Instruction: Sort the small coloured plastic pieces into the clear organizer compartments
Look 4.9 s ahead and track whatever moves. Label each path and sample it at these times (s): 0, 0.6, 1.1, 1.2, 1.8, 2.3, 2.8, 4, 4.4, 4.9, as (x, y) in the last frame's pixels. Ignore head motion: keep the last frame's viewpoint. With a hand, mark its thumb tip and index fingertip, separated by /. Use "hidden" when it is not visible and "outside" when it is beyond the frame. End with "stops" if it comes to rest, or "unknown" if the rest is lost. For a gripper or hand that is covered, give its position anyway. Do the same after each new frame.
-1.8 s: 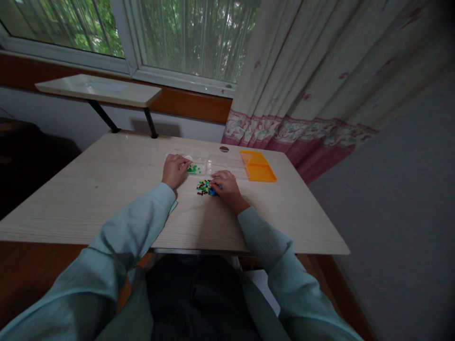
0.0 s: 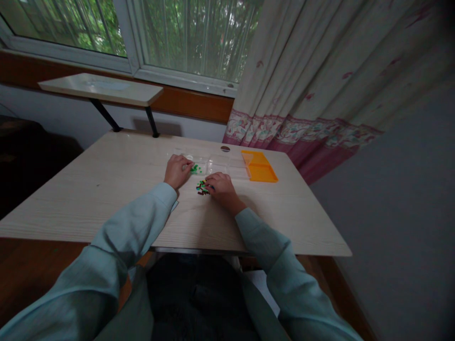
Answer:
left hand: (193, 164)/(193, 165) (193, 164)/(193, 165) (193, 164)/(193, 165) (193, 164)/(194, 165) (193, 164)/(194, 164) (197, 166)/(198, 166) (209, 180)/(212, 175) (195, 166)/(194, 166) (194, 166)/(193, 166) (200, 170)/(202, 168)
right hand: (206, 187)/(205, 186) (207, 186)/(205, 185) (207, 186)/(205, 185) (207, 186)/(206, 186) (208, 186)/(207, 186) (209, 182)/(210, 183) (212, 177)/(213, 179) (208, 190)/(206, 190) (212, 182)/(211, 183) (213, 179)/(213, 180)

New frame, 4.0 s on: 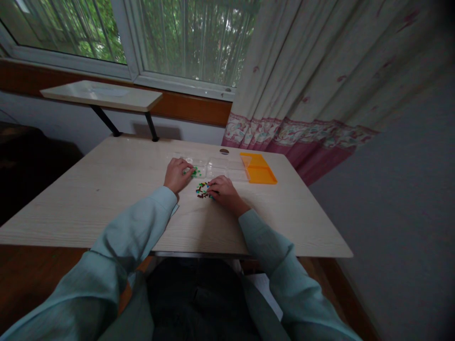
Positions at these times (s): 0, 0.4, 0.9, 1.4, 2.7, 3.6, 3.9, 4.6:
left hand: (195, 169)/(193, 169) (193, 169)/(192, 169) (200, 173)/(201, 171) (208, 182)/(207, 182) (195, 168)/(194, 169) stops
right hand: (207, 193)/(206, 193) (212, 185)/(211, 186) (213, 182)/(212, 183) (211, 182)/(210, 184) (201, 191)/(200, 191) (202, 191)/(202, 189) (202, 191)/(201, 190) (205, 186)/(205, 187)

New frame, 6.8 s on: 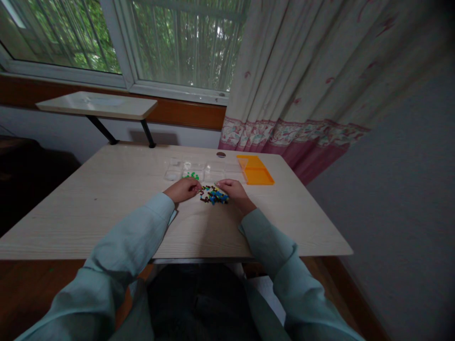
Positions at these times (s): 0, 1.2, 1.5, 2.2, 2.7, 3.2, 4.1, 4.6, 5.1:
small green plastic piece: hidden hidden hidden (208, 184) (209, 183) (198, 178) hidden hidden hidden
left hand: (197, 191)/(201, 191) (200, 188)/(208, 187) (201, 188)/(207, 187) (199, 188)/(205, 189) (206, 186)/(209, 183) (197, 177)/(196, 176) (193, 175)/(192, 174) (196, 176)/(198, 174) (204, 182)/(204, 179)
right hand: (216, 184)/(216, 186) (210, 182)/(210, 184) (210, 182)/(210, 184) (209, 182)/(210, 184) (208, 184)/(209, 186) (210, 186)/(208, 187) (199, 188)/(199, 189) (209, 178)/(208, 180) (207, 179)/(206, 182)

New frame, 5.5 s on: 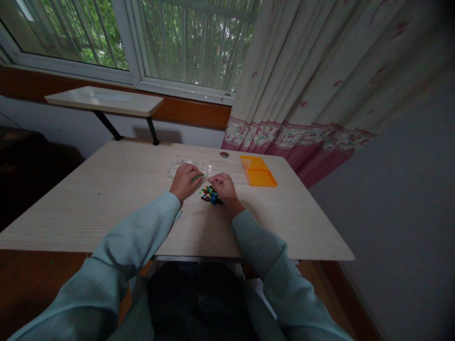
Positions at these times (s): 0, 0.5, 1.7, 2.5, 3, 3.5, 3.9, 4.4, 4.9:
left hand: (203, 177)/(203, 176) (195, 172)/(194, 172) (193, 171)/(195, 169) (208, 182)/(208, 178) (202, 177)/(202, 176) (195, 173)/(192, 174) (195, 173)/(194, 172) (206, 183)/(209, 178) (206, 182)/(207, 180)
right hand: (210, 179)/(207, 181) (202, 191)/(202, 191) (212, 176)/(212, 177) (210, 177)/(209, 181) (207, 183)/(206, 184) (201, 193)/(201, 193) (209, 181)/(208, 182) stops

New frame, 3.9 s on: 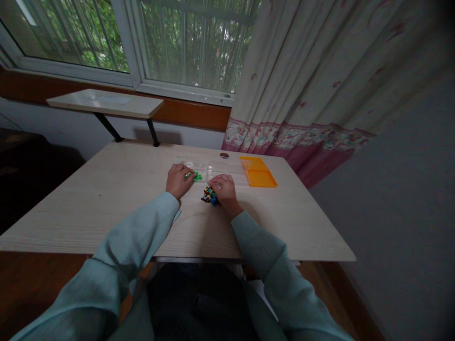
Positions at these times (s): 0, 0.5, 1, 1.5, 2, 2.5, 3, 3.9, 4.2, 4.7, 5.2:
left hand: (195, 174)/(194, 173) (206, 184)/(209, 179) (206, 183)/(207, 181) (199, 176)/(198, 176) (196, 173)/(195, 174) (196, 173)/(194, 174) (194, 172)/(194, 173) (208, 183)/(209, 179) (208, 184)/(209, 182) (207, 184)/(205, 182) (194, 174)/(192, 173)
right hand: (209, 182)/(209, 183) (211, 180)/(209, 182) (210, 180)/(208, 183) (210, 186)/(210, 187) (212, 187)/(210, 190) (210, 188)/(211, 189) (212, 182)/(211, 184) (210, 181)/(209, 182) (211, 181)/(209, 184) (213, 185)/(211, 187) (212, 192)/(210, 190)

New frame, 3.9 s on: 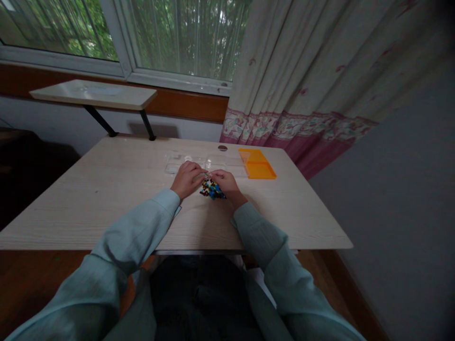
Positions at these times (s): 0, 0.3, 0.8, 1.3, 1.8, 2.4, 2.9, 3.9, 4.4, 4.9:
left hand: (206, 177)/(208, 172) (206, 178)/(207, 175) (205, 177)/(204, 176) (192, 168)/(190, 167) (191, 168)/(191, 167) (207, 180)/(208, 176) (207, 179)/(206, 177) (193, 166)/(192, 168) (191, 166)/(192, 167) (205, 177)/(207, 172)
right hand: (209, 174)/(207, 176) (209, 175)/(208, 177) (211, 178)/(210, 180) (210, 185)/(209, 184) (210, 183)/(211, 183) (209, 179)/(208, 180) (209, 176)/(206, 179) (207, 181)/(206, 180) (207, 180)/(207, 182) (210, 172)/(209, 174)

